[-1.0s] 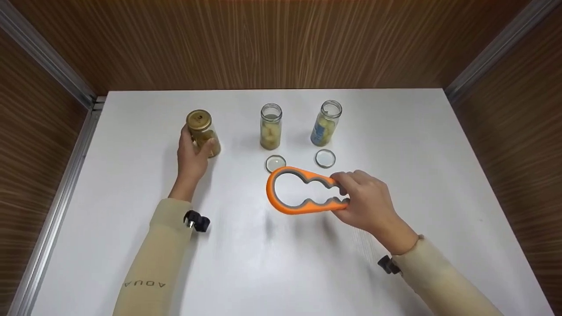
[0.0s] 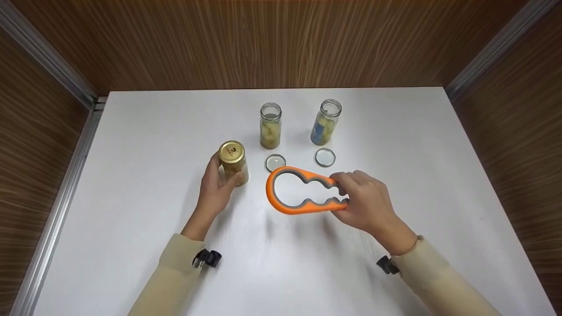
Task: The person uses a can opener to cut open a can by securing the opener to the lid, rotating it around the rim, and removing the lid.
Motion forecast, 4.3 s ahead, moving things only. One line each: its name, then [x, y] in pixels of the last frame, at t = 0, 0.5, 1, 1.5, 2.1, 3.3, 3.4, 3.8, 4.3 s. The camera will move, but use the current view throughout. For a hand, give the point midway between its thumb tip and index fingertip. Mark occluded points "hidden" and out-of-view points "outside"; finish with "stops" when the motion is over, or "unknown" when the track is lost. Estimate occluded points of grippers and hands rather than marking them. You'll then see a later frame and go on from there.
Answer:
orange and gray jar opener: [307, 191] [307, 191] [304, 193] [302, 192] [298, 193] stops
yellow-labeled jar with brown contents: [234, 168] [251, 180] [281, 199] [292, 206] [298, 209] stops
gold metal jar lid: [231, 151] [250, 166] [283, 187] [295, 193] [302, 196] stops
left hand: [238, 158] [258, 172] [285, 191] [296, 198] [306, 201] [317, 191] stops

